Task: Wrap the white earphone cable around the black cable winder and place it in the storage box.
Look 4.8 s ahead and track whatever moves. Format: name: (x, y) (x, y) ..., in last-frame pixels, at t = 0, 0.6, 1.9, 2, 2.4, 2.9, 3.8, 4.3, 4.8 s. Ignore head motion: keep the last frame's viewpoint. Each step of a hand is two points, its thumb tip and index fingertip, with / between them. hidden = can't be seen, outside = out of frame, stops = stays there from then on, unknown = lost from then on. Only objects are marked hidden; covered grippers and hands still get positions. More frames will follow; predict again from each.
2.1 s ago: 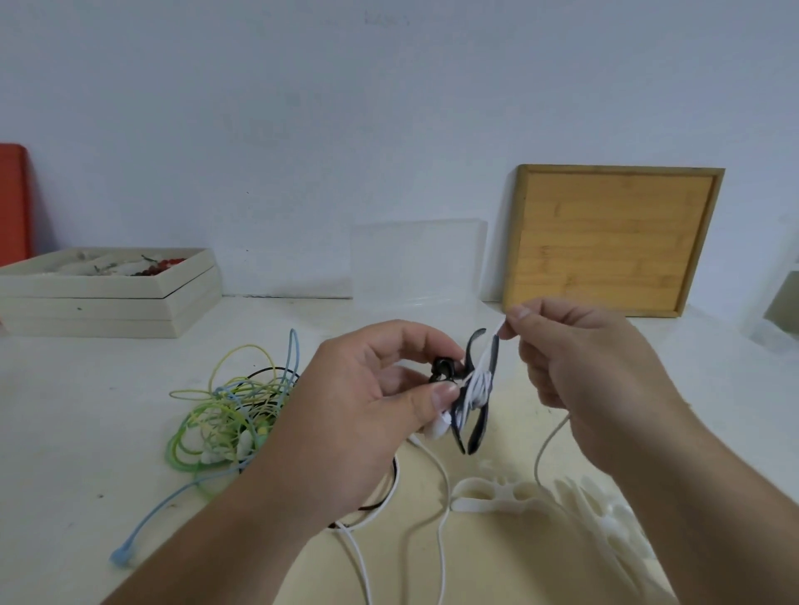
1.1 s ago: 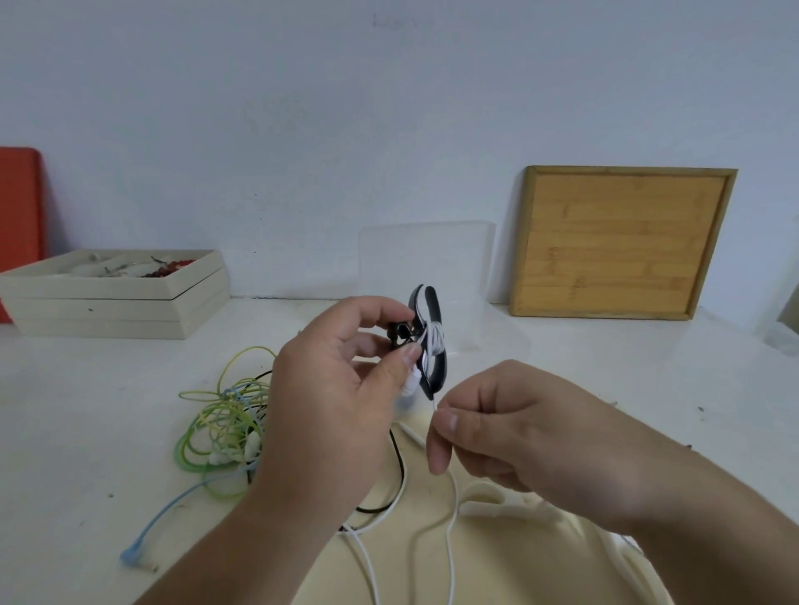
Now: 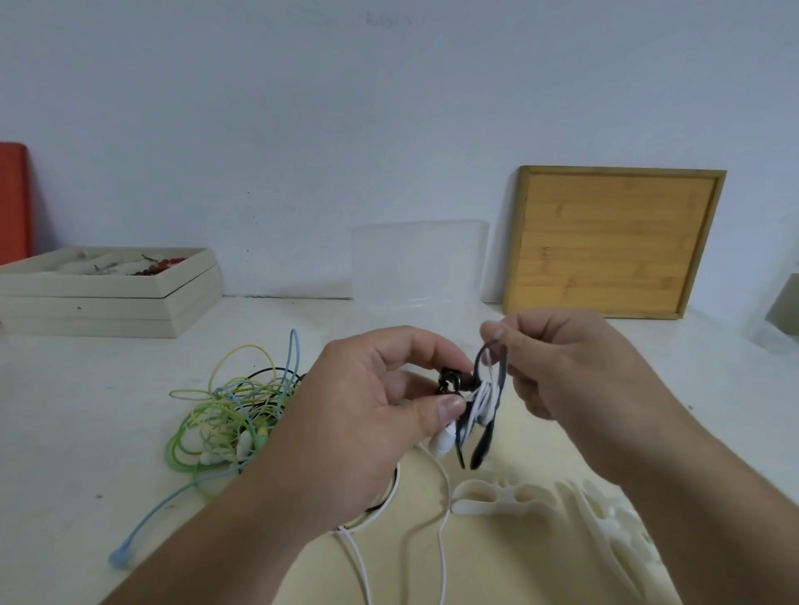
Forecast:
black cable winder: (477, 399) (398, 334) (308, 305) (296, 302) (375, 319) (390, 327) (404, 335) (414, 337) (417, 347)
white earphones: (483, 402) (405, 338) (311, 305) (301, 302) (383, 321) (396, 326) (415, 334) (423, 336) (426, 349)
white cable winder: (502, 498) (502, 498) (487, 486) (520, 552) (510, 591) stops
left hand: (478, 405)/(477, 370) (389, 344)/(390, 318) (304, 317)/(296, 301) (289, 312)/(282, 295) (363, 324)/(362, 305) (378, 334)/(378, 310) (398, 346)/(396, 321) (407, 347)/(403, 331) (406, 360)/(414, 338)
right hand: (480, 328)/(493, 375) (420, 386)/(431, 450) (464, 371)/(471, 404) (466, 397)/(472, 428) (435, 425)/(425, 368) (435, 369)/(429, 408) (409, 420)/(403, 467) (411, 425)/(414, 488) (468, 359)/(470, 410)

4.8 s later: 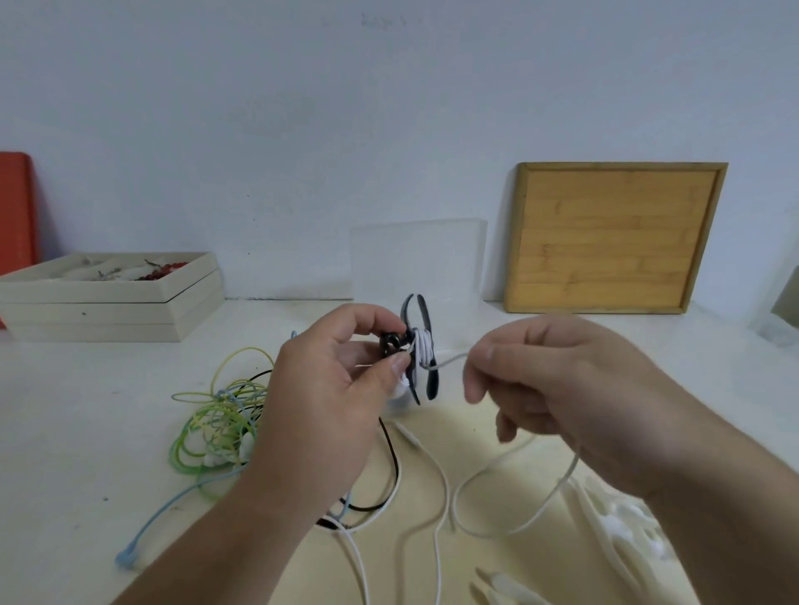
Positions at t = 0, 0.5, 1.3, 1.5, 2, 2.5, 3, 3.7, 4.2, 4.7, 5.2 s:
black cable winder: (415, 347) (464, 408) (411, 338) (410, 341) (458, 398) (424, 336) (398, 337) (471, 401) (397, 337) (410, 343) (416, 348)
white earphones: (423, 348) (475, 409) (418, 337) (417, 341) (468, 400) (431, 337) (406, 338) (482, 400) (404, 337) (417, 343) (422, 350)
left hand: (405, 359)/(412, 338) (449, 412)/(463, 391) (405, 341)/(402, 322) (396, 347)/(397, 327) (440, 403)/(459, 383) (429, 356)/(411, 321) (391, 347)/(391, 326) (457, 408)/(466, 380) (386, 344)/(389, 318) (401, 348)/(398, 328) (405, 355)/(412, 333)
right hand: (465, 358)/(467, 409) (493, 318)/(493, 362) (421, 406)/(411, 453) (426, 395)/(426, 447) (508, 288)/(512, 341) (436, 375)/(444, 426) (429, 378)/(435, 440) (479, 321)/(487, 373) (427, 395)/(429, 455) (423, 416)/(433, 480) (448, 366)/(480, 431)

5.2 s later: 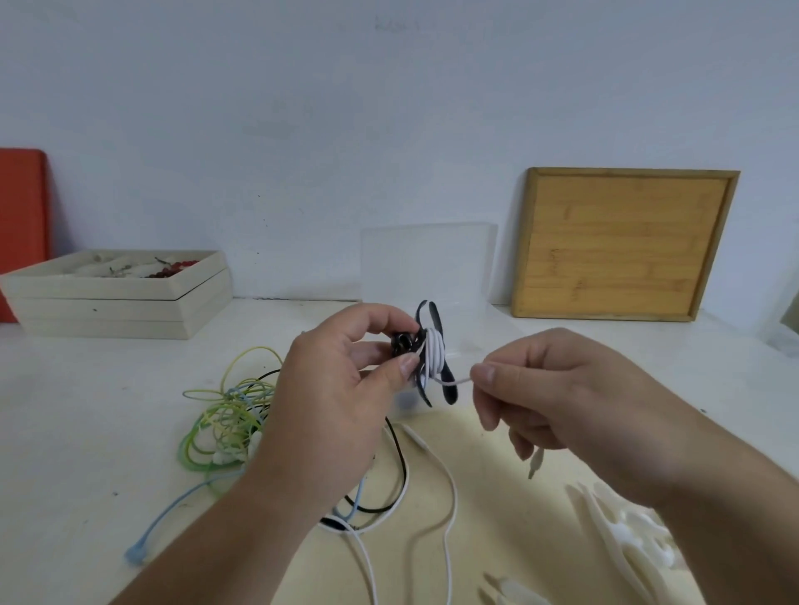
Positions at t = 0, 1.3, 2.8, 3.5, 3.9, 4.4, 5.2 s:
black cable winder: (428, 351) (477, 377) (449, 360) (459, 394) (433, 356) (461, 382) (474, 415)
white earphones: (434, 353) (468, 397) (466, 362) (468, 415) (446, 373) (478, 403) (496, 440)
left hand: (416, 357)/(424, 336) (449, 382)/(448, 334) (441, 394)/(465, 348) (436, 414)/(489, 377) (418, 367)/(447, 340) (450, 396)/(495, 371) (483, 427)/(457, 370)
right hand: (460, 369)/(492, 435) (469, 333)/(469, 371) (494, 319)/(505, 365) (483, 341)/(517, 410) (488, 324)/(527, 394) (495, 319)/(523, 380) (457, 342)/(483, 395)

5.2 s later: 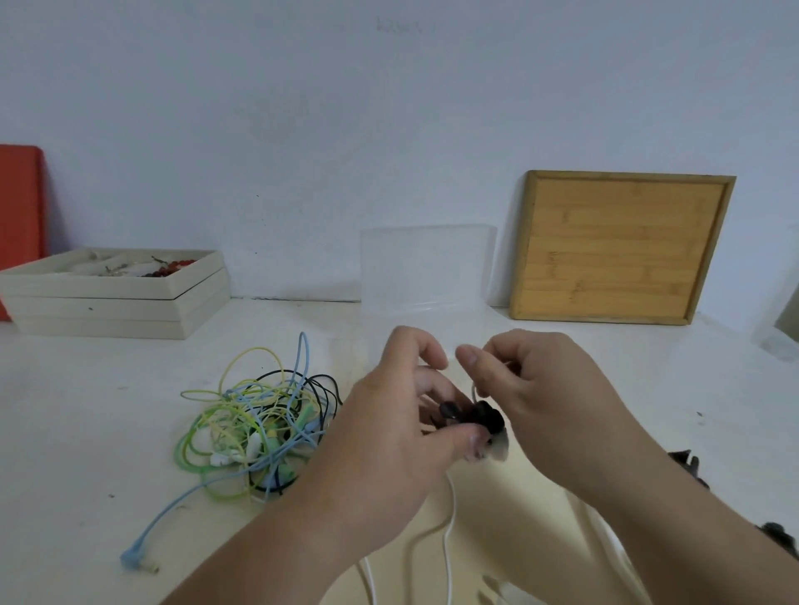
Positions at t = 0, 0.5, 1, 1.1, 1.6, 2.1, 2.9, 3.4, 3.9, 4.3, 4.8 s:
black cable winder: (474, 418) (419, 355) (431, 361) (430, 364) (430, 390) (459, 341) (436, 360) (431, 373) (439, 376) (434, 376) (443, 372)
white earphones: (496, 443) (437, 355) (458, 367) (459, 368) (457, 353) (456, 320) (438, 357) (433, 369) (442, 373) (432, 371) (455, 368)
left hand: (483, 430)/(458, 372) (445, 362)/(431, 352) (456, 370)/(445, 327) (455, 371)/(456, 340) (459, 379)/(448, 370) (443, 360)/(432, 354) (432, 350)/(425, 360) (421, 346)/(415, 352) (446, 363)/(426, 346) (425, 364)/(421, 353) (423, 360)/(444, 346)
right hand: (458, 344)/(483, 397) (446, 361)/(442, 360) (459, 357)/(469, 360) (460, 352)/(464, 353) (442, 365)/(425, 351) (444, 353)/(428, 340) (456, 356)/(417, 327) (449, 369)/(417, 340) (456, 370)/(422, 347) (451, 368)/(423, 352) (463, 359)/(439, 330)

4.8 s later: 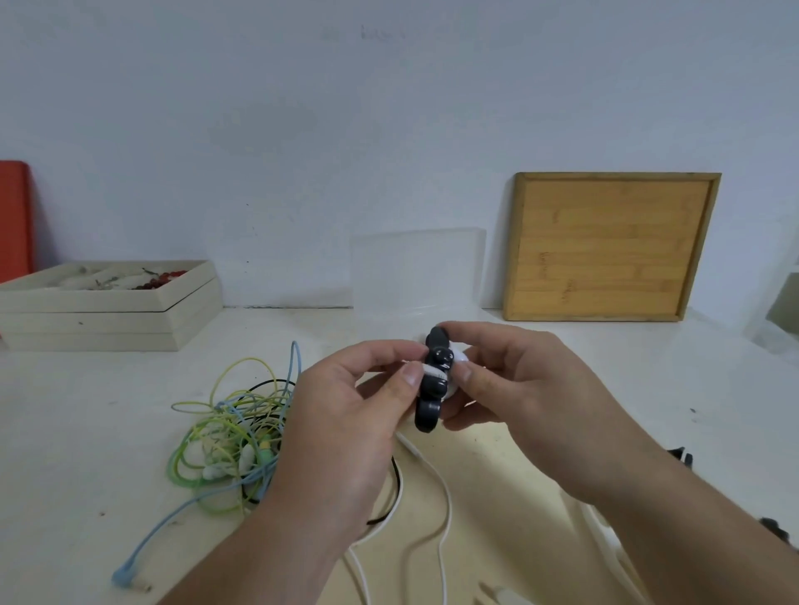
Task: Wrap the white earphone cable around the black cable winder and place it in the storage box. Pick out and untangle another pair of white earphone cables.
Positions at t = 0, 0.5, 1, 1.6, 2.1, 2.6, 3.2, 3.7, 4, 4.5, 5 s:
black cable winder: (433, 378) (433, 400) (410, 351) (422, 385) (420, 380) stops
white earphones: (444, 374) (436, 398) (426, 348) hidden hidden (419, 382) stops
white earphones with inline remote: (448, 525) (448, 525) (448, 525) (448, 525) (448, 525) (448, 525) (398, 569) (498, 332) (414, 291) (393, 291) (393, 416)
white cable winder: (509, 597) (509, 597) (509, 597) (509, 597) (509, 597) (558, 590) (539, 533) (525, 491) stops
tangle of colored earphones: (235, 440) (235, 440) (235, 440) (235, 440) (235, 440) (235, 440) (235, 440) (272, 467) (258, 449) (269, 467) (279, 463)
left hand: (413, 366)/(434, 352) (420, 389)/(434, 380) (424, 347)/(411, 334) (420, 350)/(409, 355) (474, 417)/(477, 419) (384, 351)/(390, 356) outside/(396, 529) (334, 381)/(328, 409) (263, 275)/(275, 309) (274, 271)/(286, 303) (234, 232)/(252, 329)
right hand: (453, 364)/(429, 336) (444, 382)/(415, 370) (505, 374)/(489, 353) (514, 368)/(497, 354) (492, 501)/(518, 498) (523, 571)/(526, 547) (404, 572)/(421, 564) (588, 271)/(615, 304) (548, 307)/(565, 335) (454, 450)/(460, 432) (482, 359)/(493, 388)

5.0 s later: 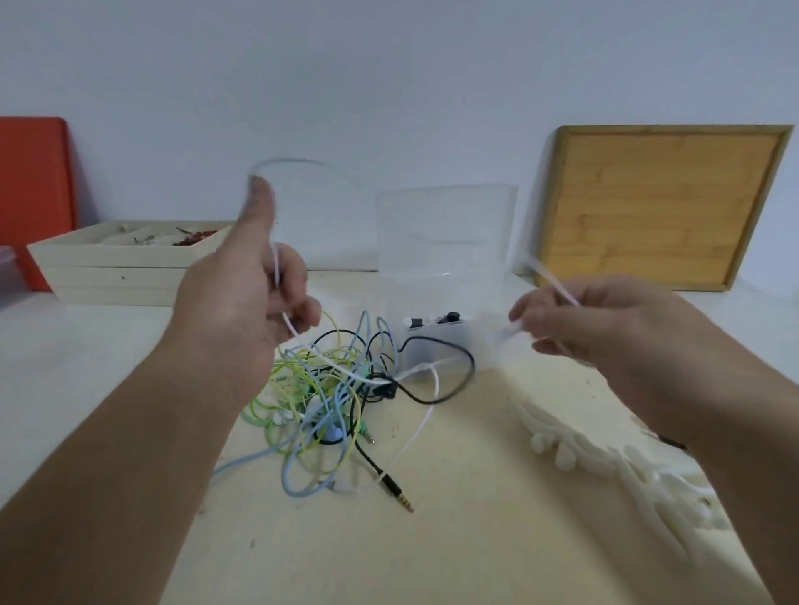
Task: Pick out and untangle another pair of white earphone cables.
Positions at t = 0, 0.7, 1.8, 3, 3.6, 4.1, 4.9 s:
white earphones with inline remote: (431, 365) (482, 335) (485, 247) (522, 247) (449, 360) (537, 278) (557, 376)
tangle of colored earphones: (325, 399) (345, 392) (359, 397) (334, 399) (278, 386) (339, 406) (390, 399)
left hand: (275, 174)/(293, 273) (320, 366)/(311, 354) (381, 331)/(394, 318) (310, 249)/(337, 282) (452, 333)/(456, 296) (364, 297)/(356, 336) (403, 432)/(438, 389)
right hand: (524, 312)/(534, 341) (618, 225)/(637, 253) (542, 431)/(530, 430) (671, 233)/(644, 225) (441, 382)/(436, 338) (751, 207)/(769, 219) (392, 428)/(431, 445)

